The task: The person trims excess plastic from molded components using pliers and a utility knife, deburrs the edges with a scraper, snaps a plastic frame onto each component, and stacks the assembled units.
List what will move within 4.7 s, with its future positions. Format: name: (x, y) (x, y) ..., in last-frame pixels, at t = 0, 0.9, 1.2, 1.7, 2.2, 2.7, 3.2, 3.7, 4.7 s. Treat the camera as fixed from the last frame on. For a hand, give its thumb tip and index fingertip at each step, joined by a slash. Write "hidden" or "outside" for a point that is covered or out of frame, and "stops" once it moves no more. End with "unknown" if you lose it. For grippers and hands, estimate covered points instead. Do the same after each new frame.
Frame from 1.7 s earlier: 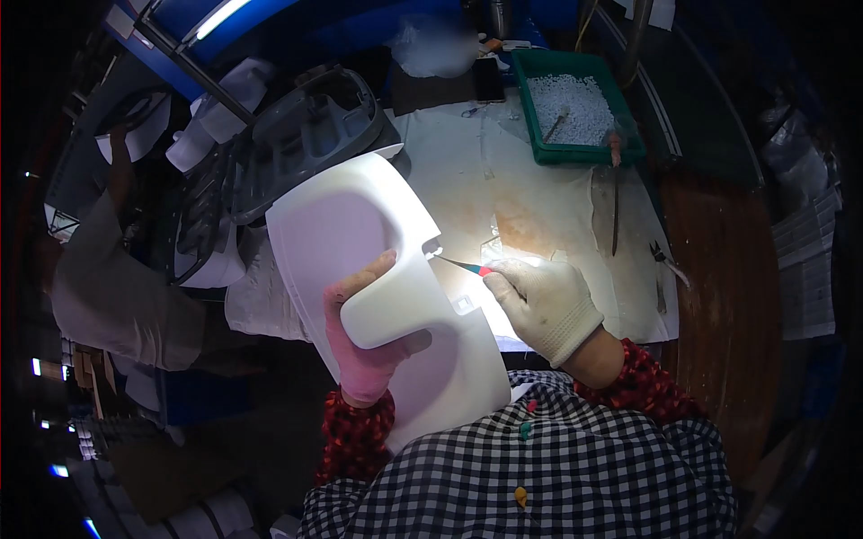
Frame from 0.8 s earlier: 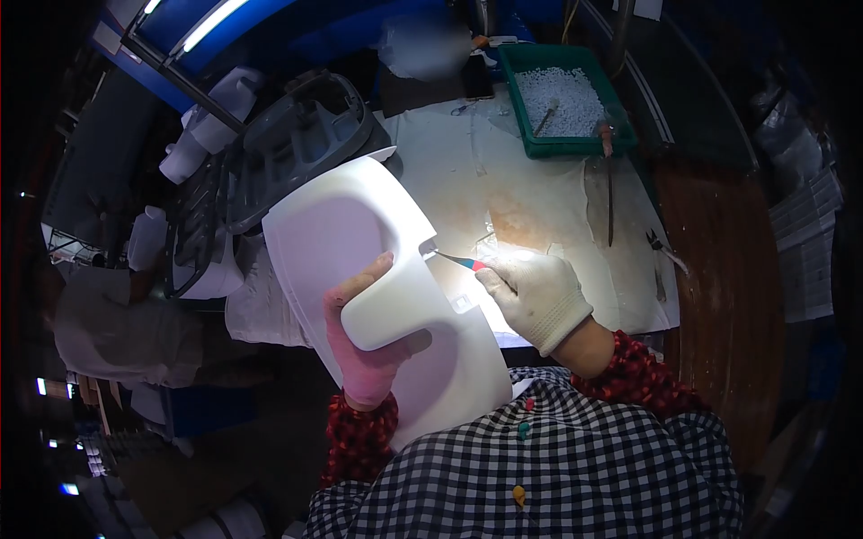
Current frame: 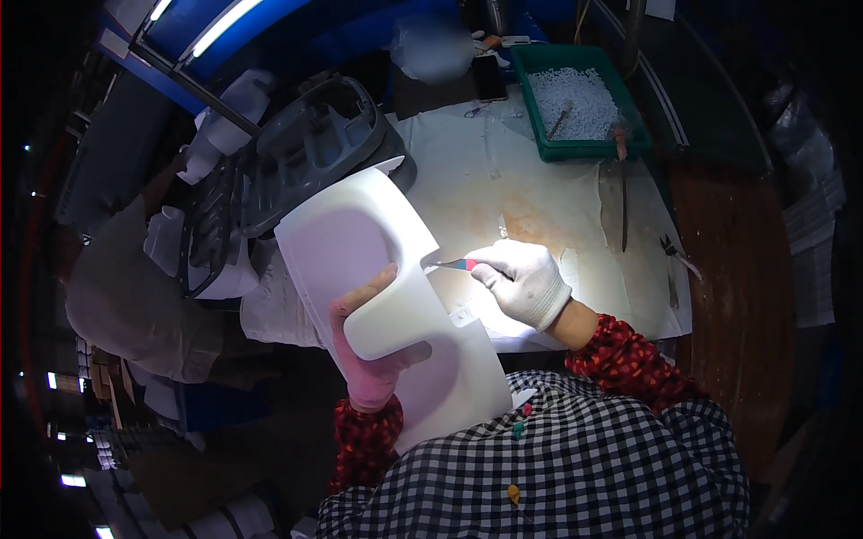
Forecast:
white molded plastic housing: (394, 306) (516, 205) (506, 194) (470, 210) (456, 215) (445, 224) (447, 216) (466, 245) (450, 245)
red utility knife: (469, 264) (597, 256) stops
metal tool with orange cloth-wrapped tip: (623, 175) (623, 167) (619, 129) (552, 128) (534, 197) (538, 200) (572, 315) (625, 276) (490, 287)
left hand: (440, 351)/(376, 291) (487, 226)/(458, 168) (466, 189)/(447, 154) (449, 184)/(427, 157) (438, 166)/(427, 145) (421, 165)/(415, 144) (418, 154)/(407, 131) (503, 343)/(501, 302) (495, 344)/(471, 305)
right hand: (473, 268)/(469, 260) (622, 182)/(625, 171) (617, 141)/(610, 121) (548, 141)/(543, 121) (536, 213)/(529, 174) (563, 207)/(527, 201) (594, 316)/(568, 312) (631, 286)/(621, 257) (507, 286)/(495, 283)

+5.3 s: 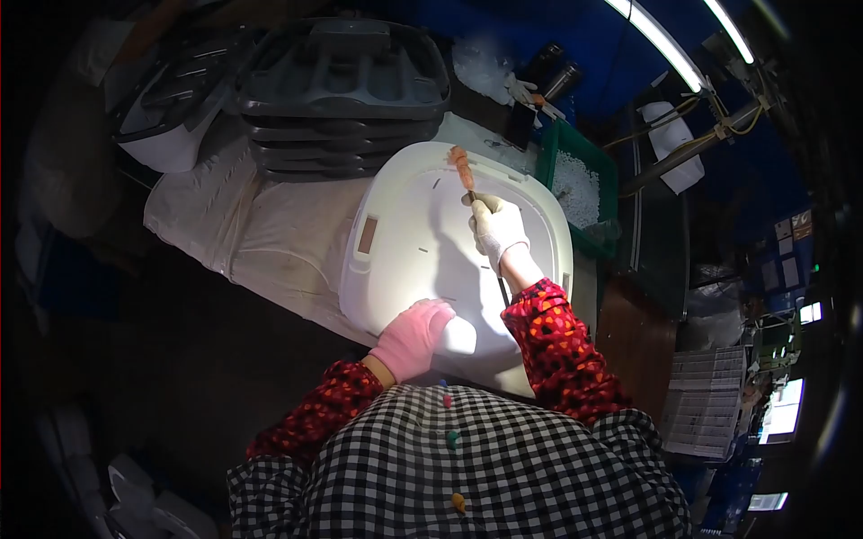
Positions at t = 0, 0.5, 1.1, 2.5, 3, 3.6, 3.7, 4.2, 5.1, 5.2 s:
white molded plastic housing: (456, 256) (451, 249) (460, 246) (313, 317) (306, 324) (308, 324) (309, 323) (331, 307) (503, 262) (503, 262)
metal tool with orange cloth-wrapped tip: (473, 202) (419, 228) (468, 222) (578, 348) (510, 354) (497, 312) (502, 311) (524, 326) (626, 275) (637, 266)
left hand: (434, 338)/(447, 320) (435, 336)/(449, 317) (438, 342)/(447, 314) (288, 358)/(290, 346) (299, 360)/(296, 350) (301, 363)/(299, 354) (302, 363)/(301, 353) (295, 375)/(299, 356) (462, 305)/(462, 289) (366, 165)/(376, 163)
right hand: (477, 205)/(463, 206) (449, 245)/(438, 246) (456, 222)/(443, 226) (511, 348)/(506, 337) (472, 362)/(471, 354) (459, 318)/(460, 312) (462, 317)/(462, 310) (477, 329)/(469, 322) (577, 270)/(582, 265) (586, 277)/(593, 276)

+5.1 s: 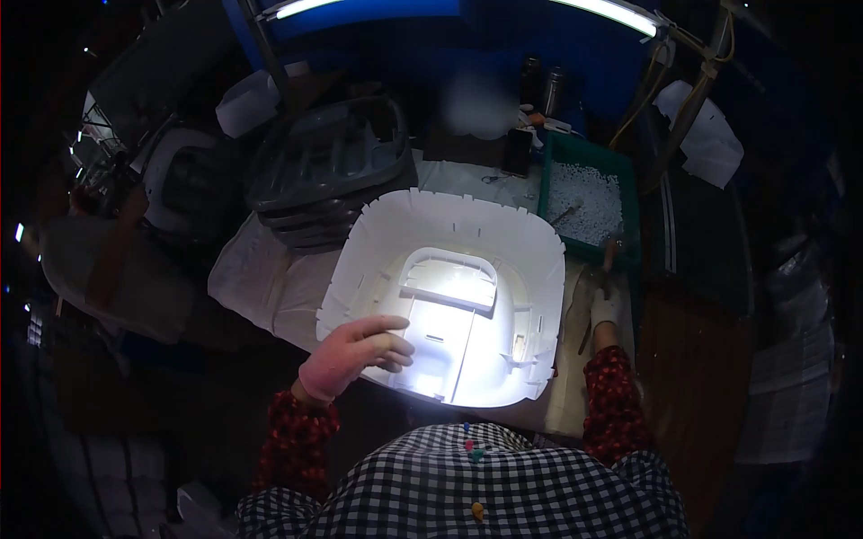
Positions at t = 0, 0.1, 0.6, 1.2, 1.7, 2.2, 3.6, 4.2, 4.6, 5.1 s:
metal tool with orange cloth-wrapped tip: (604, 283) (589, 271) stops
gray plastic frame: (330, 151) (330, 151) (320, 136) (407, 209) (412, 305) (432, 305) (460, 309) (455, 318) (457, 307) (458, 320)
left hand: (382, 338)/(398, 325) (311, 239)/(326, 234) (298, 134)/(300, 135) (360, 327)/(389, 305) (304, 300)/(296, 273) (286, 287)/(294, 287) (331, 280)/(333, 280) (329, 290)/(329, 301) (400, 183)/(404, 168) (438, 196)/(421, 207)
right hand: (600, 287)/(609, 280) (603, 293)/(617, 291) (553, 371)/(567, 334) (572, 297)/(582, 276) (544, 311)/(547, 310) (575, 298)/(578, 284) (586, 306)/(592, 300) (587, 325)/(594, 319) (542, 196)/(541, 188) (504, 197)/(511, 210)

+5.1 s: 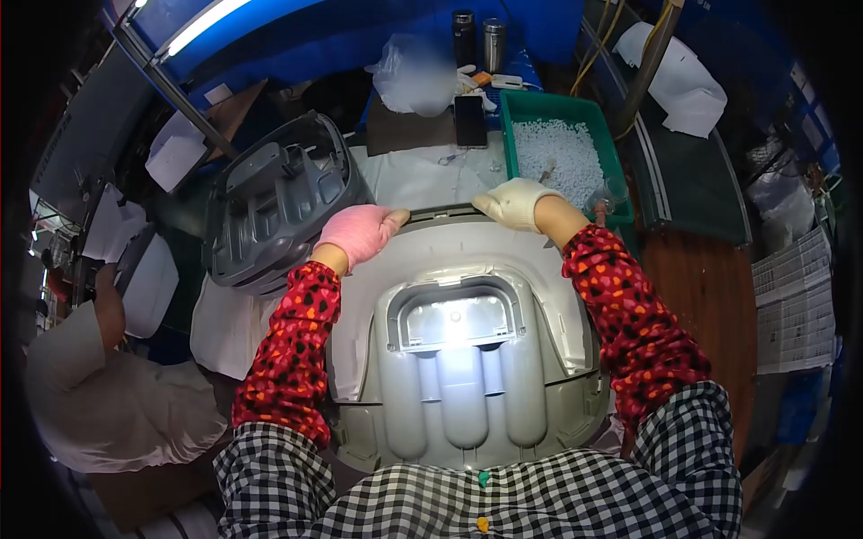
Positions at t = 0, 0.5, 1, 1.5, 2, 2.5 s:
left hand: (399, 215)/(383, 228) (433, 210)/(436, 202) (434, 208)/(426, 215) (379, 200)/(387, 191) (401, 217)/(384, 228) (428, 211)/(417, 220)
right hand: (477, 197)/(486, 205) (468, 207)/(476, 213) (469, 200)/(474, 208) (480, 173)/(489, 166) (471, 202)/(474, 205) (465, 207)/(476, 213)

